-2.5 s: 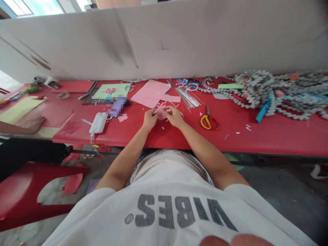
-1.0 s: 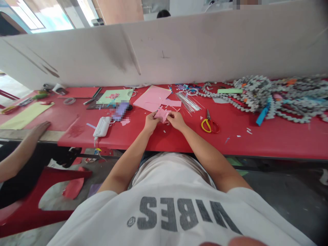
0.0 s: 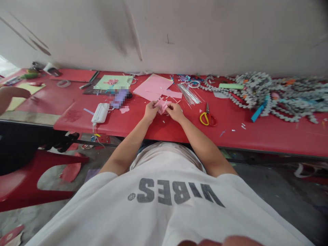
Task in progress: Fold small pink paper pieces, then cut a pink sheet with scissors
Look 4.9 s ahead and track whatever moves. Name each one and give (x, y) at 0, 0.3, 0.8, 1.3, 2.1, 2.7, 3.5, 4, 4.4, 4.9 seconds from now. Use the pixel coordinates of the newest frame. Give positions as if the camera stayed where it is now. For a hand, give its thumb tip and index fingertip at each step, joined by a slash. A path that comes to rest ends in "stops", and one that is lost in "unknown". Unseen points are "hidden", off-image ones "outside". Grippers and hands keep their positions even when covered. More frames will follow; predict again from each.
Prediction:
right hand: (165, 108)/(166, 110) (164, 108)/(165, 111) (164, 108)/(165, 111) (165, 109)/(165, 111) (162, 108)/(166, 111) (162, 106)/(166, 110) (162, 106)/(166, 111) (162, 106)/(165, 111) (166, 104)/(165, 103) (163, 108)/(163, 106)

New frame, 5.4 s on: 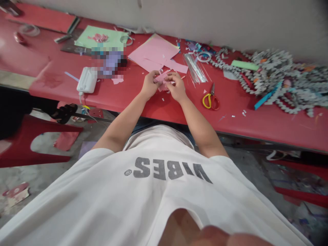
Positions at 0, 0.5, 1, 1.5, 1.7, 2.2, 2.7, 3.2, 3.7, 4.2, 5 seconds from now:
left hand: (164, 82)/(161, 75) (165, 82)/(162, 76) (166, 81)/(162, 77) (165, 84)/(163, 77) (166, 85)/(164, 78) (162, 79)/(160, 74) (161, 78)/(160, 71) (161, 78)/(159, 72) (159, 78)/(158, 71) (162, 77)/(160, 73) (160, 69)/(158, 78)
right hand: (164, 81)/(165, 80) (165, 81)/(166, 81) (163, 82)/(164, 81) (166, 79)/(166, 77) (164, 81)/(165, 78) (167, 77)/(170, 72) (164, 81)/(167, 87) (163, 80)/(168, 88) (162, 82)/(166, 88) (164, 79)/(167, 85) (165, 78)/(169, 86)

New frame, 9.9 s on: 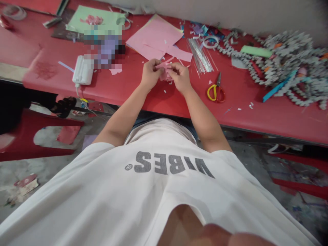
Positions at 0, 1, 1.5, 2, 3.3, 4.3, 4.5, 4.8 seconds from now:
left hand: (169, 66)/(162, 68) (164, 70)/(162, 69) (165, 69)/(162, 69) (166, 69)/(162, 69) (168, 68)/(162, 70) (172, 56)/(160, 71) (168, 54)/(158, 70) (167, 53)/(155, 69)
right hand: (167, 70)/(165, 68) (168, 69)/(166, 68) (166, 69)/(167, 69) (166, 67)/(168, 71) (165, 67)/(166, 68) (165, 68)/(167, 60) (165, 69)/(167, 63) (160, 71)/(165, 62)

